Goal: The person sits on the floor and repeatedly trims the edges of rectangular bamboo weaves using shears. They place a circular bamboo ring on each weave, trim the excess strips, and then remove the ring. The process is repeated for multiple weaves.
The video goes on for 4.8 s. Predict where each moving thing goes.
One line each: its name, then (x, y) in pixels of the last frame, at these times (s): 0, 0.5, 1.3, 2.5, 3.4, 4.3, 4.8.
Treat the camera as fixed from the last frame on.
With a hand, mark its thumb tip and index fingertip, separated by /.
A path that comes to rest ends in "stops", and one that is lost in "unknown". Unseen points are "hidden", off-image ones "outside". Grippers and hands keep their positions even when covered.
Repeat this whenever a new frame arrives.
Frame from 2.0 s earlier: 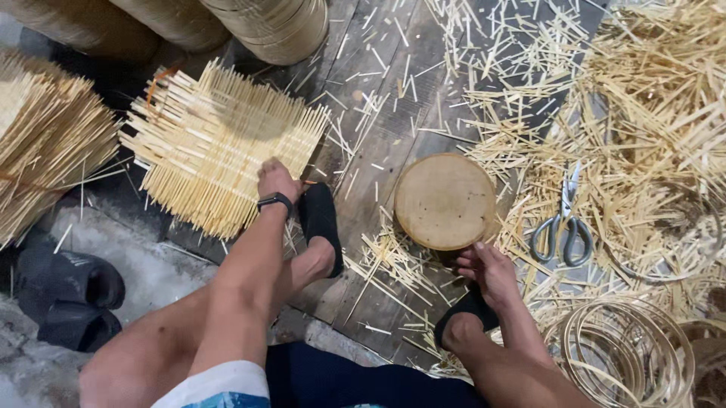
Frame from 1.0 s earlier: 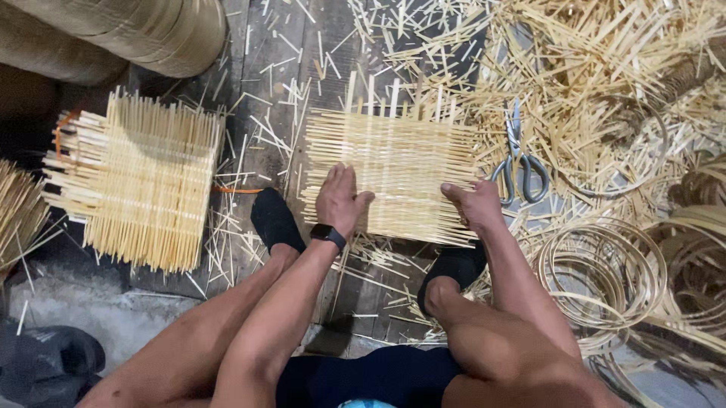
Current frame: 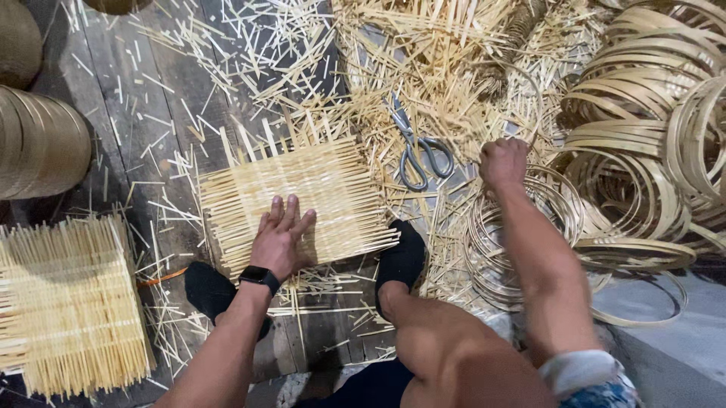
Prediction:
thin bamboo ring: (524, 204) (605, 114) (343, 250) (278, 183) (294, 200) stops
left hand: (310, 263)/(313, 212) (329, 165)/(323, 139) (245, 214)/(265, 221) (182, 196)/(204, 187) (246, 216)/(240, 215) (253, 221)/(246, 219) (267, 157)/(270, 147)
right hand: (480, 154)/(483, 155) (663, 45)/(637, 75) (373, 155)/(366, 185) (355, 173)/(354, 157) (341, 188)/(342, 179) (345, 188)/(348, 180) (286, 255)/(268, 217)

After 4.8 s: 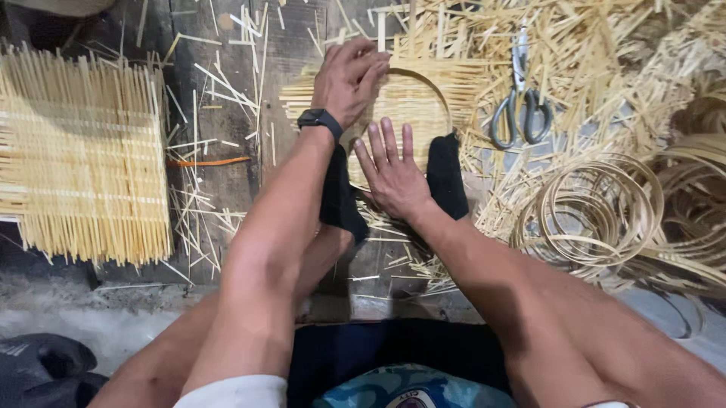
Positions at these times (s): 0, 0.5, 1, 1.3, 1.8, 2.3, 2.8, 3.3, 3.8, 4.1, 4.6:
round wooden mold with block base: hidden hidden hidden hidden hidden hidden (397, 114) (366, 126) (392, 125) (391, 134) (386, 135)
woven bamboo mat: (386, 125) (383, 118) (377, 126) (382, 133) (374, 138) (396, 141) (394, 115) (366, 129) (390, 128) (390, 137) (387, 137)
thin bamboo ring: (395, 130) (385, 123) (379, 130) (385, 135) (376, 135) (398, 146) (396, 116) (366, 127) (391, 126) (390, 136) (386, 136)
gray-handled metal shears: (520, 91) (520, 91) (520, 91) (520, 91) (520, 91) (520, 91) (520, 91) (498, 131) (502, 184) (532, 135) (504, 152)
left hand: (381, 66)/(385, 55) (375, 61)/(375, 59) (369, 61)/(359, 59) (342, 70)/(327, 51) (320, 112)/(324, 121) (392, 116)/(378, 67) (366, 169)/(382, 145) (392, 136)/(331, 91) (416, 146)/(380, 88) (399, 166)/(391, 101) (424, 155)/(372, 104)
right hand: (359, 184)/(357, 137) (387, 85)/(386, 67) (413, 35)/(406, 38) (340, 52)/(346, 58) (321, 85)/(343, 82) (475, 67)/(489, 51) (522, 151)/(528, 150) (492, 162)/(503, 148) (490, 192)/(504, 187) (499, 142)/(491, 156) (491, 172)/(512, 172)

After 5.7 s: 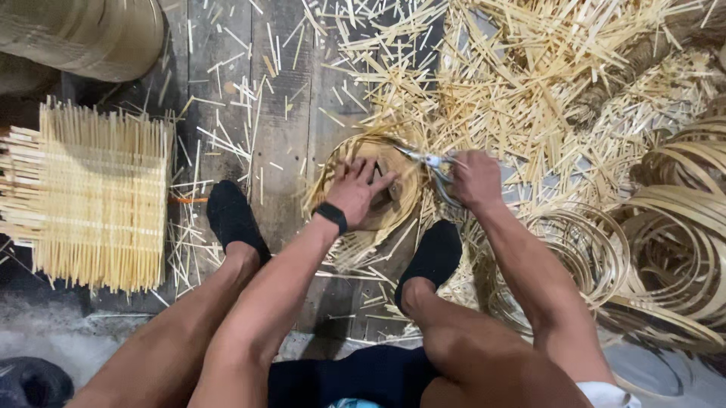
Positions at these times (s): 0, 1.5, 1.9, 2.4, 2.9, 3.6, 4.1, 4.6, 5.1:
round wooden mold with block base: (372, 181) (366, 187) (361, 185) (362, 187) (361, 187) (360, 188) (357, 193) (359, 197) (355, 201)
woven bamboo mat: (370, 187) (364, 187) (362, 185) (363, 187) (362, 186) (361, 188) (357, 193) (359, 197) (356, 201)
thin bamboo ring: (371, 184) (367, 187) (362, 185) (363, 187) (362, 187) (361, 188) (357, 193) (359, 197) (356, 201)
gray-handled metal shears: (434, 162) (429, 160) (430, 161) (430, 161) (425, 150) (421, 159) (425, 165) (423, 168) (421, 171)
left hand: (374, 217)/(398, 171) (393, 219)/(379, 156) (392, 209)/(359, 155) (377, 222)/(371, 158) (363, 229)/(383, 169) (392, 204)/(376, 162) (381, 220)/(385, 179) (370, 230)/(386, 201) (371, 234)/(378, 220)
right hand: (452, 174)/(461, 169) (437, 179)/(461, 155) (445, 178)/(464, 161) (445, 172)/(461, 153) (436, 178)/(457, 154) (443, 177)/(453, 161) (438, 185)/(451, 170) (451, 179)/(456, 161) (448, 183)/(454, 167)

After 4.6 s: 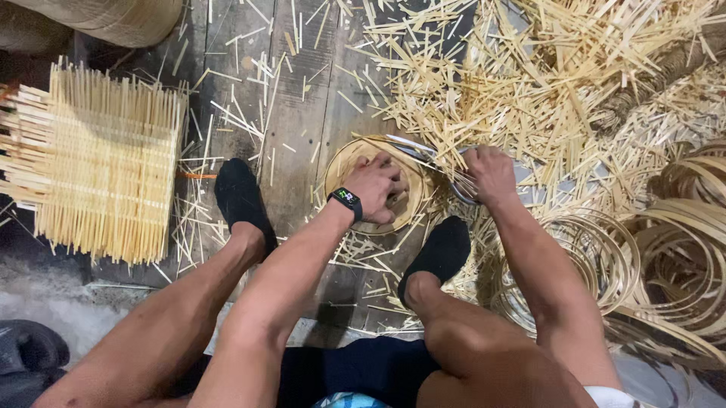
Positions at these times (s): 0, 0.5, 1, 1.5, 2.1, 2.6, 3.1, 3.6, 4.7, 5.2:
round wooden mold with block base: (374, 185) (371, 189) (371, 189) (374, 189) (383, 195) (383, 195) (383, 195) (381, 192) (391, 162) (390, 160)
woven bamboo mat: (374, 185) (371, 189) (371, 189) (373, 189) (373, 196) (381, 195) (380, 196) (379, 193) (391, 162) (385, 151)
thin bamboo ring: (374, 185) (371, 189) (371, 189) (373, 189) (373, 196) (381, 195) (380, 196) (379, 193) (391, 162) (385, 152)
gray-handled metal shears: (440, 161) (439, 162) (440, 166) (524, 163) (603, 97) (499, 150) stops
heap of bamboo offcuts: (556, 74) (556, 74) (556, 74) (570, 88) (617, 31) (649, 34) stops
left hand: (382, 220)/(401, 192) (383, 224)/(391, 210) (381, 225)/(387, 216) (385, 230)/(390, 216) (406, 195)/(405, 176) (401, 159)/(392, 144) (399, 144)/(396, 140) (343, 169)/(334, 168) (363, 198)/(369, 199) (350, 193)/(348, 197)
right hand: (468, 174)/(475, 155) (465, 178)/(473, 162) (460, 173)/(467, 165) (509, 183)/(517, 198) (596, 96)/(619, 110) (448, 189)/(457, 179) (422, 188)/(428, 188) (422, 200)/(424, 201) (423, 199)/(417, 204) (436, 186)/(471, 155)

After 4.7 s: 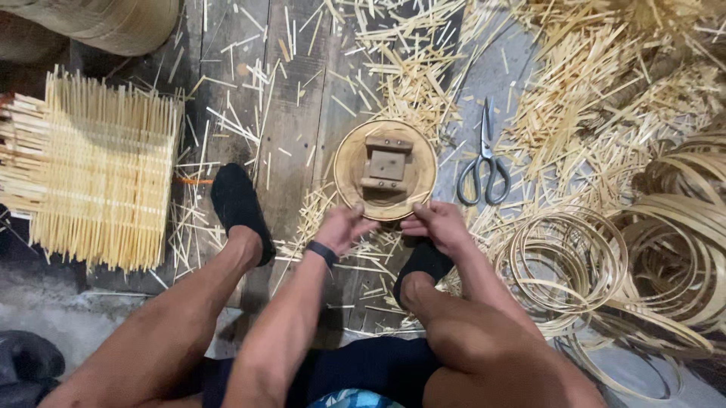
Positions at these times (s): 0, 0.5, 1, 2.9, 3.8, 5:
round wooden mold with block base: (386, 169) (385, 168) (413, 188) (479, 192) (384, 168) hidden
woven bamboo mat: (386, 169) (380, 159) (405, 167) (317, 47) hidden hidden
thin bamboo ring: (386, 169) (380, 160) (405, 167) (317, 47) hidden hidden
woven bamboo mat: (107, 170) (107, 170) (107, 170) (107, 170) (89, 181) (390, 160)
left hand: (359, 204)/(365, 205) (346, 200)/(345, 204) (388, 171)/(397, 151) (288, 95)/(295, 96) (172, 174)/(142, 153) (381, 233)/(387, 211)
right hand: (418, 205)/(412, 210) (430, 192)/(464, 161) (424, 164)/(424, 148) (493, 209)/(497, 188) (428, 188)/(421, 190) (446, 173)/(444, 162)

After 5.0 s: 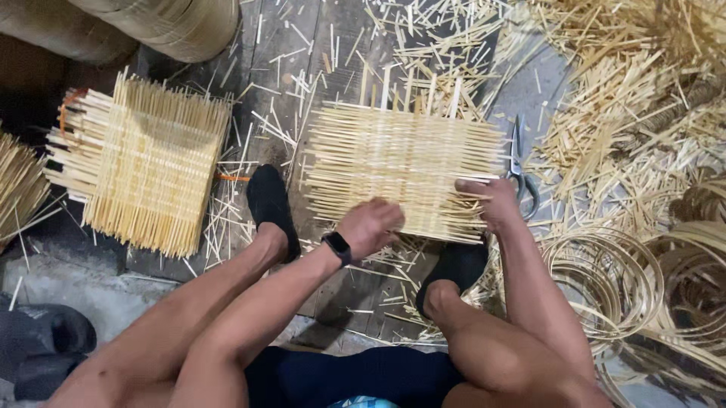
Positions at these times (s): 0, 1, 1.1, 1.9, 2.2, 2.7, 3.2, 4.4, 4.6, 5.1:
woven bamboo mat: (406, 170) (423, 178) (423, 177) (402, 184) stops
thin bamboo ring: hidden hidden hidden (580, 269) (486, 221) (438, 226) (420, 169) (403, 175) (404, 176) (403, 186)
left hand: (393, 241)/(400, 220) (393, 234)/(424, 193) (398, 230)/(420, 192) (526, 265)/(540, 212) (407, 151)/(418, 171) (386, 146)/(385, 175) (339, 146)/(356, 156) (354, 168)/(346, 164) (355, 170)/(348, 162) (352, 174)/(341, 167)
right hand: (460, 187)/(459, 176) (604, 304)/(630, 303) (565, 318)/(582, 306) (677, 244)/(663, 269) (605, 155)/(565, 182) (526, 167)/(523, 204) (491, 173)/(492, 163) (453, 182)/(459, 176) stops

